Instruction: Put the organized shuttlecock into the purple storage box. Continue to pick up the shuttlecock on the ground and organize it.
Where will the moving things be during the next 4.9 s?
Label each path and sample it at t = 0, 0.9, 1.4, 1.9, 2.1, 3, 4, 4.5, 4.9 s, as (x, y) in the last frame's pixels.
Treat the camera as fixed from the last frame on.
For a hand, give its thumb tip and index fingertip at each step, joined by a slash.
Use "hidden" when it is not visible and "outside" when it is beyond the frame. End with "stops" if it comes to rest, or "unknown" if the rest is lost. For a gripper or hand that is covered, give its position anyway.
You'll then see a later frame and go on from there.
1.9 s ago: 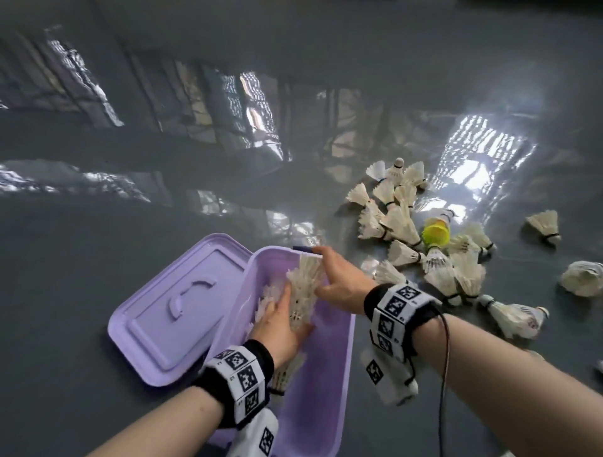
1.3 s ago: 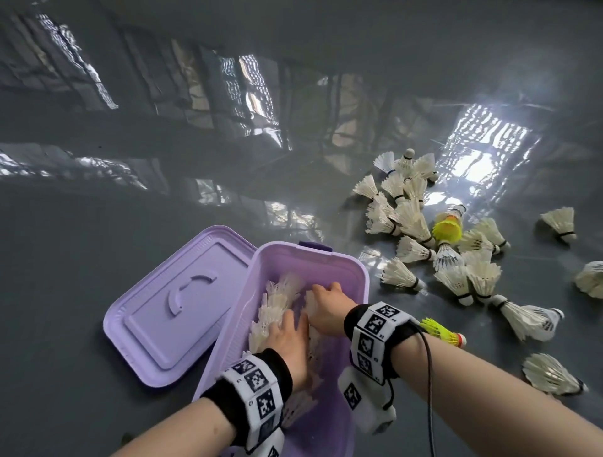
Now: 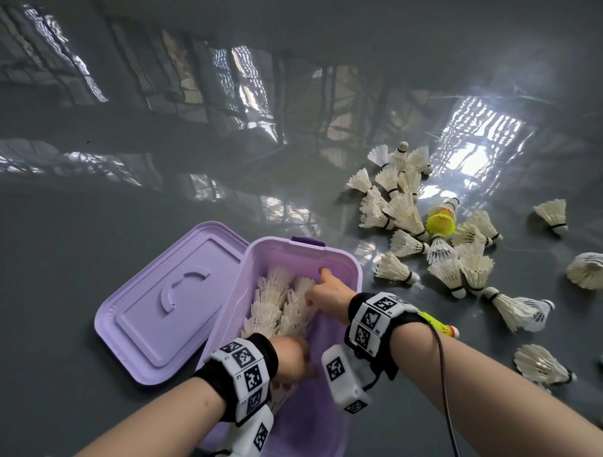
nested shuttlecock stack: (394, 269) (394, 269) (417, 278) (420, 281) (410, 283) (396, 298) (396, 291) (397, 299) (412, 304)
white feather shuttlecock: (449, 274) (449, 274) (449, 274) (449, 274) (449, 274) (406, 278) hidden hidden hidden
white feather shuttlecock: hidden hidden hidden hidden hidden hidden (447, 302) (400, 281) hidden
left hand: (315, 368)/(300, 381) (374, 261)/(387, 262) (383, 276)/(391, 269) (436, 297)/(417, 286) (421, 296)/(407, 278) (408, 312)/(385, 280) (409, 302)/(389, 273) (409, 312)/(385, 274) (420, 321)/(404, 274)
right hand: (311, 295)/(319, 275) (410, 275)/(398, 259) (427, 282)/(420, 281) (449, 256)/(437, 271) (479, 297)/(473, 265) (417, 279)/(417, 292) (447, 273)/(449, 276) (403, 283)/(401, 290) (470, 271)/(468, 274)

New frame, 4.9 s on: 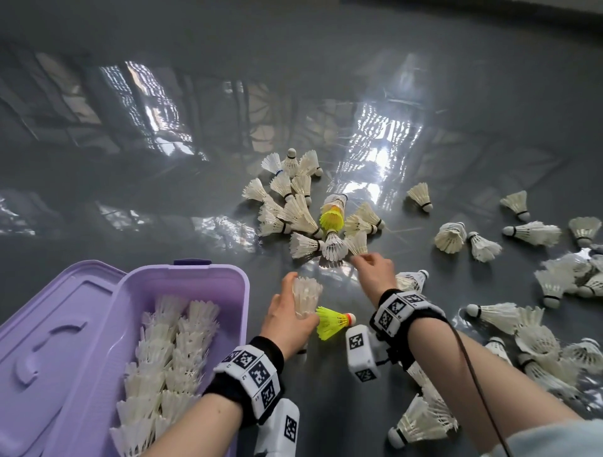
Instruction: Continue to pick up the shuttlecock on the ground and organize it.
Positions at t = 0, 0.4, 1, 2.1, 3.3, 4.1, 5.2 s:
nested shuttlecock stack: (305, 300) (303, 300) (306, 306) (297, 325) (310, 327) (318, 330) (365, 333)
white feather shuttlecock: (401, 283) (387, 281) (325, 269) hidden hidden hidden hidden
yellow shuttlecock: (333, 322) (333, 322) (333, 322) (326, 323) (320, 282) (318, 286) (370, 301)
left hand: (314, 314)/(296, 272) (314, 311)/(291, 272) (314, 324)/(295, 277) (310, 340)/(290, 295) (323, 346)/(297, 276) (339, 347)/(302, 268) (382, 347)/(365, 283)
right hand: (352, 256)/(354, 259) (391, 282)/(398, 286) (334, 267)/(330, 250) (338, 311)/(317, 295) (326, 273)/(326, 287) (309, 275)/(317, 286) (433, 338)/(420, 329)

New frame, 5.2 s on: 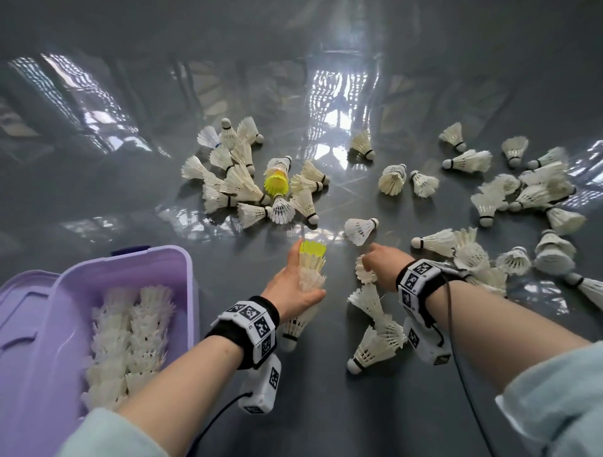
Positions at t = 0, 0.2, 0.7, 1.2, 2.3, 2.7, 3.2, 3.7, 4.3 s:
nested shuttlecock stack: (309, 281) (309, 284) (307, 296) (307, 302) (303, 310) (307, 312) (307, 312) (306, 306) (306, 306)
yellow shuttlecock: (312, 252) (311, 255) (312, 269) (307, 273) (306, 282) (310, 286) (310, 285) (309, 281) (313, 287)
white feather shuttlecock: (366, 270) (354, 230) (312, 251) (309, 257) (305, 268) (307, 270) (306, 269) (316, 263) (322, 271)
white feather shuttlecock: (366, 300) (366, 300) (366, 300) (366, 300) (366, 300) (366, 300) (366, 300) (366, 300) (345, 264)
left hand: (326, 290)/(303, 236) (324, 294)/(300, 241) (321, 313)/(300, 250) (326, 316)/(297, 247) (318, 328)/(299, 255) (321, 334)/(296, 257) (322, 331)/(297, 259) (318, 321)/(294, 258) (314, 320)/(290, 264)
right hand: (377, 273)/(367, 268) (364, 235)/(364, 234) (319, 255)/(319, 258) (310, 262)/(314, 264) (306, 269)/(307, 272) (305, 271)/(311, 275) (306, 270)/(310, 272) (367, 301)/(366, 292) (341, 261)/(356, 268)

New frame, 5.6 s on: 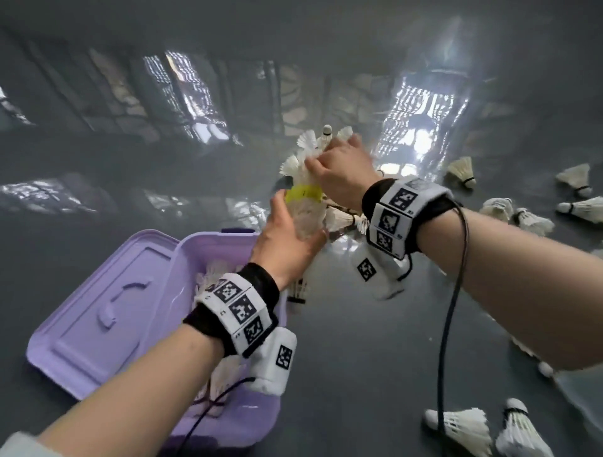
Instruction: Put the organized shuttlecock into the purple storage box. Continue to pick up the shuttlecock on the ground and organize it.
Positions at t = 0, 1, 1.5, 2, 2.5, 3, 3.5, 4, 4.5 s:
nested shuttlecock stack: (306, 217) (256, 325) (262, 339) (257, 337) (256, 347) (257, 335) stops
yellow shuttlecock: (303, 195) (253, 290) (263, 303) (253, 302) (258, 304) (263, 306) stops
white feather shuttlecock: (462, 428) (462, 428) (462, 428) (462, 428) (462, 428) (462, 428) (462, 428) (462, 428) (474, 375)
white feather shuttlecock: hidden hidden hidden hidden (515, 331) (534, 336) (550, 341) (556, 338) (544, 306)
left hand: (328, 228)/(288, 190) (273, 310)/(236, 282) (259, 318)/(258, 303) (244, 297)/(250, 278) (247, 283)/(245, 268) (314, 231)/(323, 227) (444, 311)/(446, 305) (476, 386)/(489, 390) (470, 375)/(459, 363)
right hand: (312, 156)/(319, 184) (255, 280)/(252, 252) (265, 296)/(269, 265) (258, 304)/(263, 283) (253, 302)/(254, 286) (401, 255)/(401, 240) (547, 360)/(556, 340) (561, 351)/(564, 351) (540, 309)/(537, 318)

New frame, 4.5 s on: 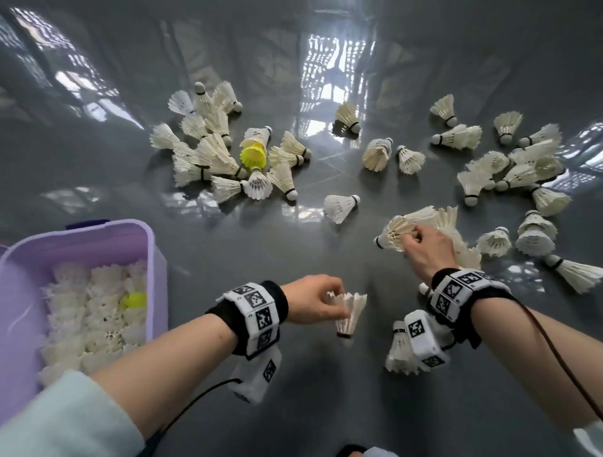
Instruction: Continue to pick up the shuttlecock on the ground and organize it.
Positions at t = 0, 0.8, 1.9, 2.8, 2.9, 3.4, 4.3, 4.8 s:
white feather shuttlecock: (349, 312) (79, 239) (90, 241) (80, 248) (91, 252) (114, 243) (309, 135) (412, 83)
white feather shuttlecock: (396, 234) (48, 253) (22, 278) (11, 257) outside outside (359, 101) (472, 27)
left hand: (348, 312)/(340, 304) (79, 259)/(71, 237) (88, 255)/(82, 239) (87, 255)/(44, 229) (100, 267)/(67, 233) (127, 255)/(111, 240) (328, 154)/(317, 109) (427, 104)/(411, 72)
right hand: (407, 236)/(406, 245) (159, 218)/(145, 213) (131, 246)/(117, 242) (119, 239)/(125, 245) (119, 217)/(125, 224) (117, 225)/(121, 229) (336, 131)/(330, 134) (480, 195)/(481, 197)

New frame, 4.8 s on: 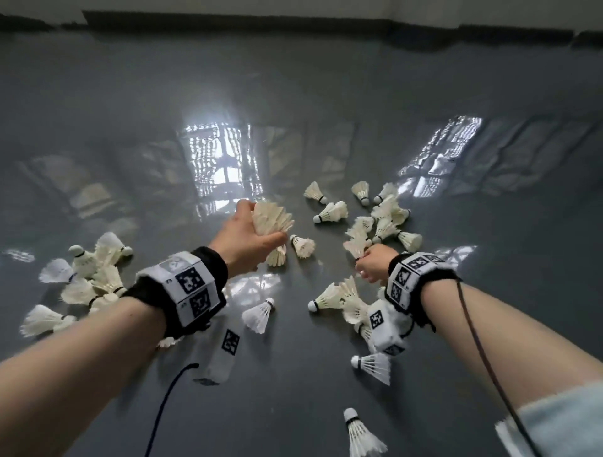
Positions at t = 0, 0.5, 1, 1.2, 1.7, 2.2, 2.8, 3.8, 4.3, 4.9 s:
white feather shuttlecock: (267, 221) (276, 185) (254, 315) (243, 328) (234, 327) (221, 323) (263, 334) (283, 330) (293, 331) (312, 327)
white feather shuttlecock: (277, 218) (286, 184) hidden hidden hidden hidden hidden hidden hidden hidden
white feather shuttlecock: (326, 299) (324, 300) (288, 278) (259, 294) (235, 311) (227, 319) hidden hidden hidden hidden
white plastic shuttlecock: (258, 316) (258, 316) (258, 316) (258, 316) (259, 312) (260, 308) (268, 307) (290, 318) hidden hidden
white feather shuttlecock: hidden hidden hidden (352, 307) (352, 307) (352, 307) (352, 307) (307, 285) (301, 306) (327, 313)
left hand: (284, 234)/(263, 212) (295, 200)/(270, 177) (254, 332)/(249, 294) (244, 346)/(239, 304) (245, 336)/(232, 288) (221, 345)/(219, 298) (269, 346)/(260, 286) (287, 343)/(290, 293) (304, 344)/(297, 282) (317, 343)/(316, 304)
right hand: (357, 270)/(358, 272) (330, 293)/(339, 289) (298, 278)/(301, 283) (271, 291)/(273, 295) (241, 302)/(243, 311) (272, 310)/(270, 306) (273, 307)/(275, 321) (315, 287)/(316, 292) (305, 302)/(305, 314) (386, 328)/(371, 312)

